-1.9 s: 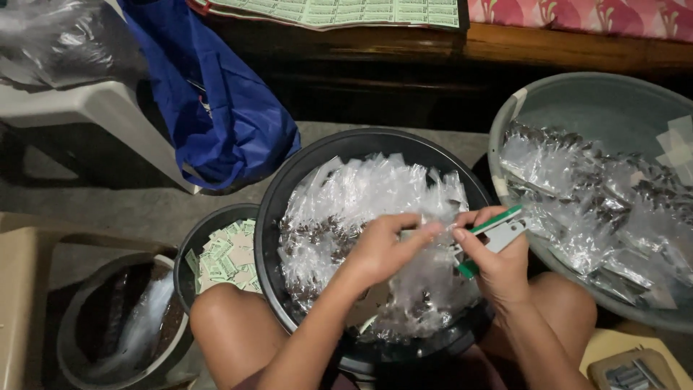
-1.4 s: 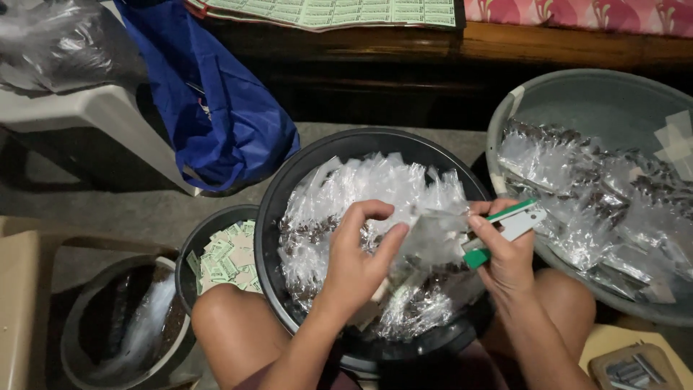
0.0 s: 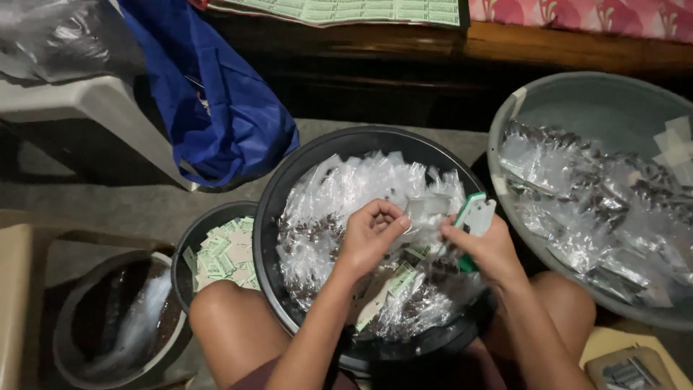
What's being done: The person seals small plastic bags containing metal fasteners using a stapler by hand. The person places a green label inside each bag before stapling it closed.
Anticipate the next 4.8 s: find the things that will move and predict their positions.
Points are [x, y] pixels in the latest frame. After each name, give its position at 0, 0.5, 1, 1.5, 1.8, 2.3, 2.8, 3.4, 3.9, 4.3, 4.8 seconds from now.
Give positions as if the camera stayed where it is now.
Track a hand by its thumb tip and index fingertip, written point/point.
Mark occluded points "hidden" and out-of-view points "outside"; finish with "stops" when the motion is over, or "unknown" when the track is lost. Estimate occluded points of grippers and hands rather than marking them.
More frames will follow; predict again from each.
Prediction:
green and white stapler: [473, 223] [461, 223] [462, 214] [476, 213] [474, 206] [622, 110] [563, 202] [573, 197] [471, 229] [448, 232] [465, 231]
labelled bunch of clear fastener bags: [428, 230] [418, 224] [409, 260] [424, 266] [431, 258] [552, 145] [570, 166] hidden hidden hidden hidden
green label with brown card back: hidden hidden hidden hidden hidden [388, 279] [388, 279] [388, 279] [383, 269] [393, 255] [433, 226]
left hand: [407, 218]/[401, 214] [443, 247]/[395, 187] [401, 218]/[390, 175] [419, 246]/[425, 208] [429, 270]/[430, 254] [381, 289]/[385, 275] [364, 293]/[366, 277] [369, 266]/[371, 263] [386, 284]/[375, 268] [390, 264]/[384, 257] [433, 224]/[434, 229]
right hand: [439, 227]/[451, 221] [425, 228]/[443, 219] [443, 235]/[455, 222] [444, 236]/[457, 219] [455, 232]/[464, 211] [624, 133]/[630, 112] [575, 213]/[578, 199] [557, 194]/[558, 184] [441, 232]/[453, 224] [425, 250]/[437, 237] [443, 246]/[454, 234]

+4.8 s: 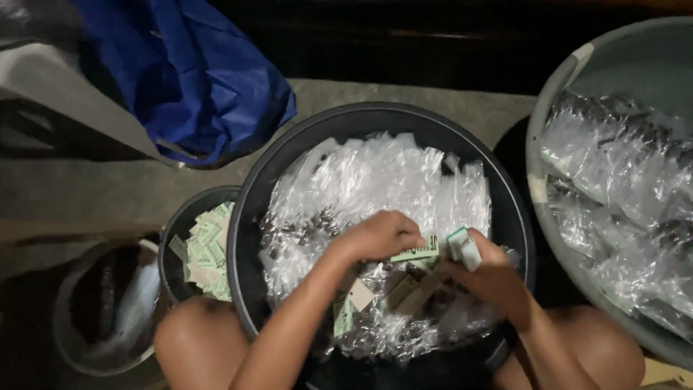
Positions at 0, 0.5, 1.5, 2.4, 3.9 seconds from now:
green and white stapler: [463, 249] [498, 231] [500, 214] [511, 252] [488, 230]
bunch of clear fastener bags: hidden [410, 181] [402, 251] [409, 314] [425, 267]
green label with brown card back: [416, 252] [453, 234] [397, 237] [375, 300] [439, 231]
left hand: [419, 246]/[422, 249] [431, 182]/[407, 181] [410, 266]/[377, 216] [391, 287]/[372, 267] [361, 184]/[356, 186]
right hand: [434, 268]/[451, 250] [469, 239]/[481, 231] [441, 217]/[462, 209] [512, 226]/[511, 205] [459, 238]/[462, 226]

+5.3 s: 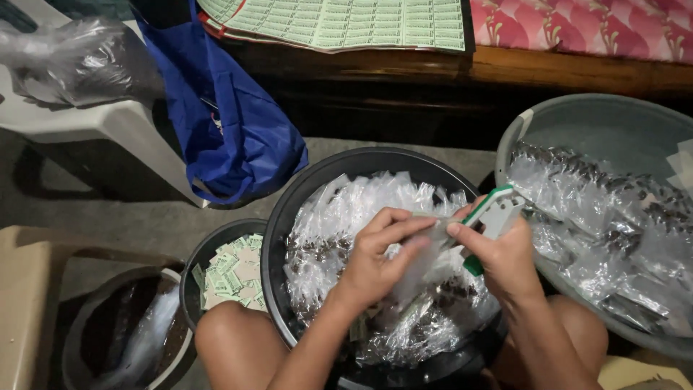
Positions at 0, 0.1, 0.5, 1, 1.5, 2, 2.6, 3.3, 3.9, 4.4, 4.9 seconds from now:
green and white stapler: [491, 220] [482, 221] [442, 197] [463, 240] [496, 230] [464, 224] [477, 217] [478, 206] [451, 200] [478, 220] [427, 249]
bunch of clear fastener bags: [424, 265] [424, 269] [428, 266] [417, 277] [439, 246] [425, 239] [422, 236] [424, 266] [430, 273] [404, 267] [406, 252]
green label with brown card back: [433, 224] [430, 227] [415, 235] [424, 245] [459, 220] [425, 219] [424, 219] [419, 233] [418, 242] [404, 232] [403, 225]
left hand: [425, 241]/[430, 219] [420, 233]/[426, 220] [418, 245]/[414, 234] [415, 251]/[407, 239] [388, 221]/[384, 221] [393, 187]/[387, 188] [431, 227]/[428, 199] [425, 237]/[421, 224] [427, 249]/[418, 238] [398, 243]/[381, 231] [400, 248]/[392, 241]
right hand: [446, 231]/[467, 220] [444, 229]/[461, 218] [425, 184]/[429, 203] [441, 253]/[453, 242] [474, 236]/[482, 225] [434, 231]/[450, 218] [435, 228]/[455, 212] [462, 188]/[463, 203] [430, 186]/[439, 207] [440, 224]/[457, 220] [416, 258]/[424, 238]

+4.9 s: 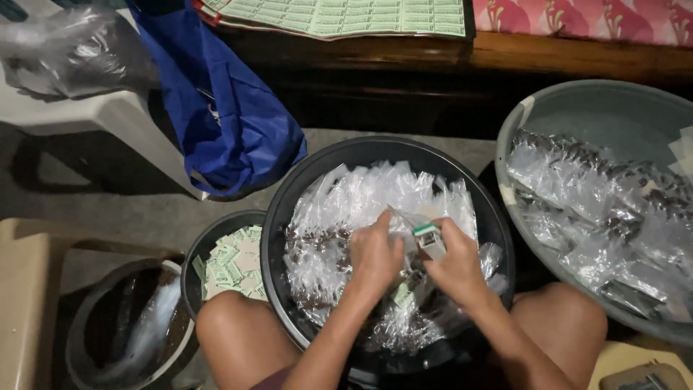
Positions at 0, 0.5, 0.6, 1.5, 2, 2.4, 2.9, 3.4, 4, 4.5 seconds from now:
green and white stapler: [429, 241] [451, 223] [455, 222] [459, 231] [560, 198] outside [662, 244] [566, 243] [429, 241] [464, 221]
bunch of clear fastener bags: [408, 244] [397, 251] [387, 261] [432, 285] [490, 248] outside [650, 235] hidden hidden hidden
green label with brown card back: [405, 217] [419, 230] [420, 235] [433, 242] [522, 207] hidden hidden hidden hidden hidden
green label with brown card back: hidden hidden hidden hidden [374, 273] [374, 273] [374, 273] [368, 267] [400, 243] [426, 213]
left hand: [402, 240]/[394, 232] [396, 224]/[396, 207] [396, 220]/[397, 194] [439, 263]/[441, 233] [443, 288]/[447, 268] [373, 281]/[379, 267] [327, 289]/[325, 276] [366, 278]/[358, 257] [406, 255]/[408, 235] [322, 198]/[321, 187]
right hand: [418, 249]/[426, 229] [434, 239]/[446, 227] [434, 241]/[446, 230] [454, 250]/[459, 225] [546, 218]/[558, 191] outside [672, 261]/[689, 250] [510, 225]/[551, 210] [400, 257]/[412, 236] [442, 228]/[451, 222]

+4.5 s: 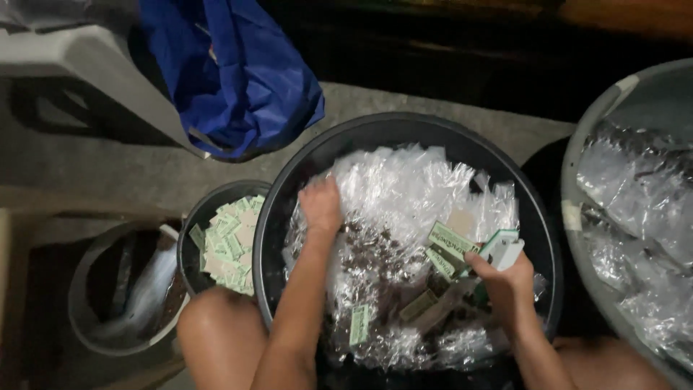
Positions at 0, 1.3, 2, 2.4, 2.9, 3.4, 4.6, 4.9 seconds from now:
green and white stapler: [499, 252] [549, 298] [477, 238] [484, 251] [505, 243] [449, 232] [542, 271] [460, 225]
bunch of clear fastener bags: [311, 214] [436, 329] [436, 332] [424, 299] [435, 278] [406, 268] [432, 323] [432, 317]
green label with brown card back: [453, 242] [442, 328] [427, 312] [427, 263] [450, 240] [408, 246] [433, 324] [416, 314]
left hand: [329, 193]/[330, 181] [456, 337]/[473, 314] [439, 302]/[433, 291] [439, 270]/[432, 251] [341, 194]/[339, 195] [385, 226]/[380, 228] [414, 284]/[407, 271] [425, 285]/[421, 277]
right hand: [470, 257]/[482, 249] [478, 300]/[513, 282] [461, 224]/[462, 234] [447, 259]/[460, 248] [475, 249]/[480, 240] [424, 240]/[442, 226] [474, 263]/[504, 256] [433, 212]/[443, 232]

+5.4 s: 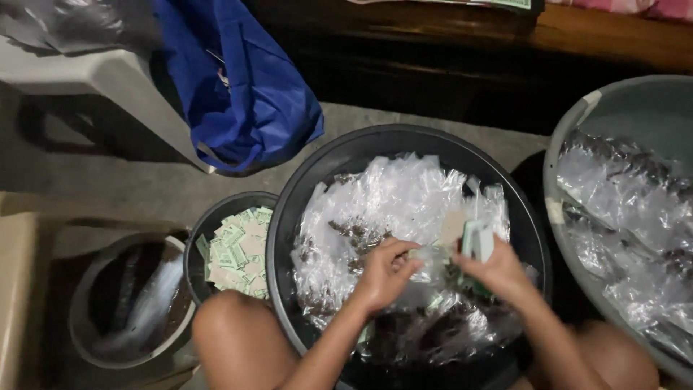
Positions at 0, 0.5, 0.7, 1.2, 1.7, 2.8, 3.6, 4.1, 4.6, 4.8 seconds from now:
green and white stapler: [476, 243] [500, 246] [504, 246] [480, 229] [510, 253] [483, 217] [507, 232] [454, 265] [479, 273] [492, 280]
bunch of clear fastener bags: [427, 284] [442, 270] [445, 270] [422, 251] [445, 295] [440, 298] [421, 286] [427, 264] [407, 236] [425, 301]
green label with brown card back: [431, 253] [453, 241] [457, 242] [439, 222] [444, 254] [437, 260] [422, 246] [428, 242] [424, 267] [438, 271]
left hand: [420, 265]/[419, 250] [367, 204]/[364, 199] [367, 196]/[366, 199] [420, 216]/[412, 214] [449, 262]/[460, 263] [440, 272]/[431, 259] [417, 260]/[398, 244] [425, 276]/[419, 238] [414, 245]/[380, 177] [438, 284]/[439, 231]
right hand: [450, 257]/[469, 238] [476, 255]/[482, 248] [480, 253]/[487, 245] [444, 234]/[466, 223] [461, 255]/[486, 243] [464, 196]/[471, 221] [464, 235]/[480, 233] [431, 274]/[443, 258] [440, 279]/[461, 274] [456, 276]/[467, 271]

